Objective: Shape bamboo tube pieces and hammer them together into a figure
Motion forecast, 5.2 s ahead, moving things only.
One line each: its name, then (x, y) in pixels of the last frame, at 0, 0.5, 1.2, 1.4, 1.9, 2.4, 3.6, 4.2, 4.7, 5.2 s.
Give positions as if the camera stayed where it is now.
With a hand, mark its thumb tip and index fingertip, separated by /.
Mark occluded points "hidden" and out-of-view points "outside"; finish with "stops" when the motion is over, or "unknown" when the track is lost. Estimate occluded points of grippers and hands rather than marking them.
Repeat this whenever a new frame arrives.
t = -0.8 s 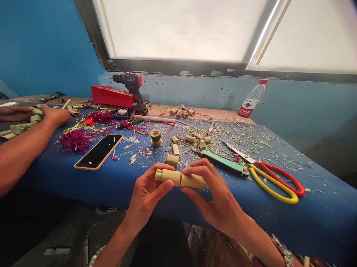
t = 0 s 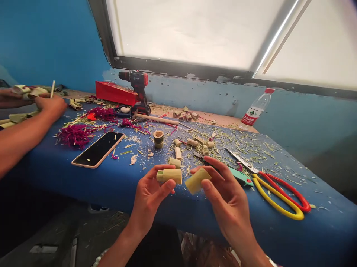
pale bamboo tube with a carved-down end: (170, 177) (173, 184) (150, 154) (148, 151) (146, 148) stops
plain pale bamboo tube: (198, 180) (200, 188) (211, 169) (211, 169) (196, 138) (210, 128) (173, 163) (169, 163) (166, 162) (152, 144)
wide dark green bamboo piece: (158, 139) (158, 139) (158, 139) (158, 139) (158, 136) (168, 142) (163, 169) (164, 168) (162, 165) (148, 155)
left hand: (173, 179)/(173, 170) (180, 189)/(178, 179) (153, 158)/(151, 137) (148, 154)/(149, 135) (164, 140)/(158, 138) (177, 144)/(178, 144) (174, 170)/(166, 167) (172, 170)/(163, 168) (169, 169)/(164, 165) (163, 154)/(161, 156)
right hand: (203, 180)/(204, 162) (204, 195)/(199, 181) (212, 176)/(202, 160) (210, 174)/(200, 163) (196, 139)/(195, 128) (214, 120)/(212, 123) (176, 169)/(171, 164) (180, 168)/(173, 173) (165, 167)/(167, 166) (147, 128)/(151, 142)

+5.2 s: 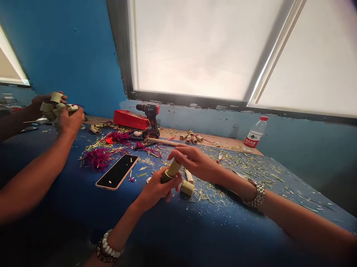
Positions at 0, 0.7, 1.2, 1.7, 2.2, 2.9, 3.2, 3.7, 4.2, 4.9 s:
plain pale bamboo tube: (175, 168) (179, 183) (176, 181) (179, 180) (180, 182) (189, 166) (177, 173) (178, 183) (178, 184) (179, 180)
wide dark green bamboo piece: (167, 177) (173, 184) (168, 183) (171, 184) (172, 185) (170, 181) (168, 181) (171, 186) (173, 187) (172, 183)
left hand: (182, 176)/(178, 178) (180, 190)/(175, 189) (177, 189)/(175, 187) (181, 188)/(176, 187) (181, 186)/(174, 188) (185, 188)/(175, 185) (183, 185)/(177, 183) (181, 192)/(177, 188) (180, 191)/(176, 189) (184, 190)/(178, 186)
right hand: (172, 155)/(172, 165) (193, 181)/(186, 184) (189, 183)/(182, 185) (180, 185)/(182, 184) (179, 187)/(188, 189) (187, 170)/(188, 172) (180, 177)/(181, 169) (191, 183)/(177, 182) (188, 183)/(183, 185) (180, 190)/(181, 182)

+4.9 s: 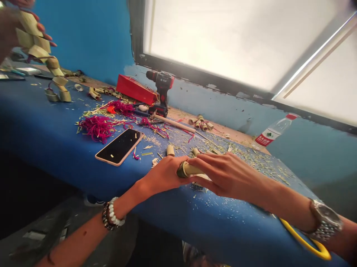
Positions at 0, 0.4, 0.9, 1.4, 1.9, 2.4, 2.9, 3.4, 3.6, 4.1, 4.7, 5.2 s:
pale bamboo tube with a carved-down end: (170, 151) (170, 151) (170, 151) (170, 151) (170, 151) (170, 151) (170, 151) (172, 153) (195, 142) (212, 148) (201, 159) (199, 162)
plain pale bamboo tube: (193, 169) (193, 169) (191, 169) (191, 169) (181, 144) (181, 146) (197, 144) (175, 147) (205, 141) (225, 152) (222, 158) (219, 160)
wide dark green bamboo piece: (182, 170) (183, 171) (183, 173) (180, 169) (171, 160) (169, 162) (158, 149) (156, 136) (171, 145) (173, 146) (176, 147) (176, 147)
left hand: (195, 179)/(188, 173) (197, 179)/(191, 174) (191, 176)/(186, 173) (193, 175)/(187, 171) (182, 145)/(184, 154) (177, 143)/(181, 158) (161, 137)/(167, 140) (169, 136)/(160, 129) (181, 147)/(173, 137) (218, 159)/(210, 147) (201, 165)/(207, 155) (195, 168)/(205, 158)
right hand: (195, 180)/(194, 171) (195, 177)/(193, 171) (193, 174)/(189, 174) (190, 176)/(196, 172) (215, 153)/(209, 147) (182, 144)/(176, 142) (196, 147)/(195, 139) (171, 149)/(183, 153) (192, 144)/(192, 144) (215, 150)/(212, 153) (219, 162)/(218, 157) (215, 165)/(216, 157)

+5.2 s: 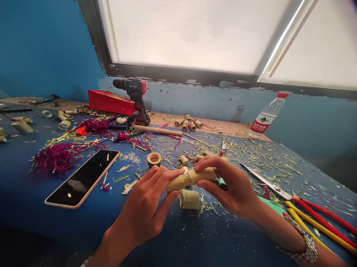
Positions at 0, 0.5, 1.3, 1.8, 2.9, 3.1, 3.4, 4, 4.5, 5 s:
pale bamboo tube with a carved-down end: (178, 182) (177, 182) (180, 186) (178, 185) (188, 193) (185, 190) (185, 189) (186, 191) (182, 187) (180, 186)
plain pale bamboo tube: (202, 175) (199, 178) (200, 182) (199, 184) (204, 191) (201, 190) (199, 190) (201, 191) (193, 187) (193, 185)
left hand: (175, 191)/(185, 175) (180, 189)/(182, 173) (186, 194)/(182, 175) (181, 195)/(180, 186) (191, 204)/(181, 194) (189, 201)/(179, 192) (188, 201)/(179, 191) (190, 205)/(181, 192) (188, 201)/(178, 191) (185, 197)/(177, 187)
right hand: (198, 183)/(197, 172) (195, 184)/(188, 172) (193, 190)/(184, 178) (191, 189)/(183, 179) (192, 201)/(188, 191) (187, 200)/(187, 192) (183, 201)/(191, 204) (187, 207)/(198, 206) (176, 201)/(195, 206) (173, 188)/(191, 197)

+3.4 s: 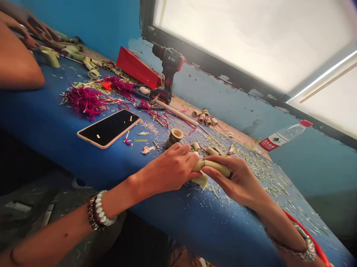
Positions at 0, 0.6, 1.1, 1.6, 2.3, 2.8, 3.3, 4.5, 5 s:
pale bamboo tube with a carved-down end: (197, 166) (198, 168) (195, 165) (195, 162) (199, 168) (198, 169) (199, 168) (201, 169) (202, 176)
plain pale bamboo tube: (218, 168) (218, 170) (214, 164) (215, 162) (222, 172) (215, 170) (214, 171) (223, 175) (223, 180)
left hand: (202, 174)/(192, 166) (202, 178)/(193, 167) (201, 175)/(191, 165) (201, 170)/(191, 162) (205, 178)/(195, 167) (203, 175)/(194, 171) (202, 174)/(194, 173) (205, 179)/(198, 164) (205, 184)/(198, 169)
right hand: (201, 171)/(204, 177) (202, 177)/(210, 181) (198, 169)/(207, 179) (199, 159)/(206, 172) (215, 176)/(213, 167) (216, 175)/(204, 160) (215, 172)/(202, 159) (211, 181)/(216, 185) (210, 184)/(215, 190)

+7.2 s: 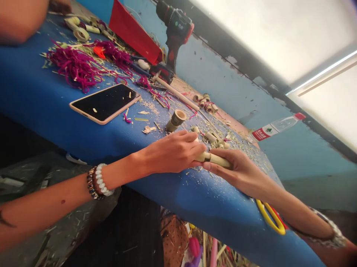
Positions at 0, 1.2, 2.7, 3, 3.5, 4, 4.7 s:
pale bamboo tube with a carved-down end: (202, 156) (201, 160) (207, 144) (207, 147) (201, 150) (197, 131) (200, 149)
plain pale bamboo tube: (220, 161) (217, 162) (227, 153) (250, 145) (234, 155) (228, 154) (219, 155)
left hand: (203, 164)/(197, 153) (204, 166)/(196, 155) (215, 152)/(216, 143) (215, 156)/(209, 151) (211, 161)/(211, 152) (207, 139)/(202, 136) (205, 148)/(201, 147)
right hand: (201, 168)/(211, 174) (206, 160)/(214, 174) (218, 147)/(208, 148) (245, 153)/(240, 135) (231, 161)/(223, 156) (221, 160)/(222, 150) (210, 161)/(206, 144)

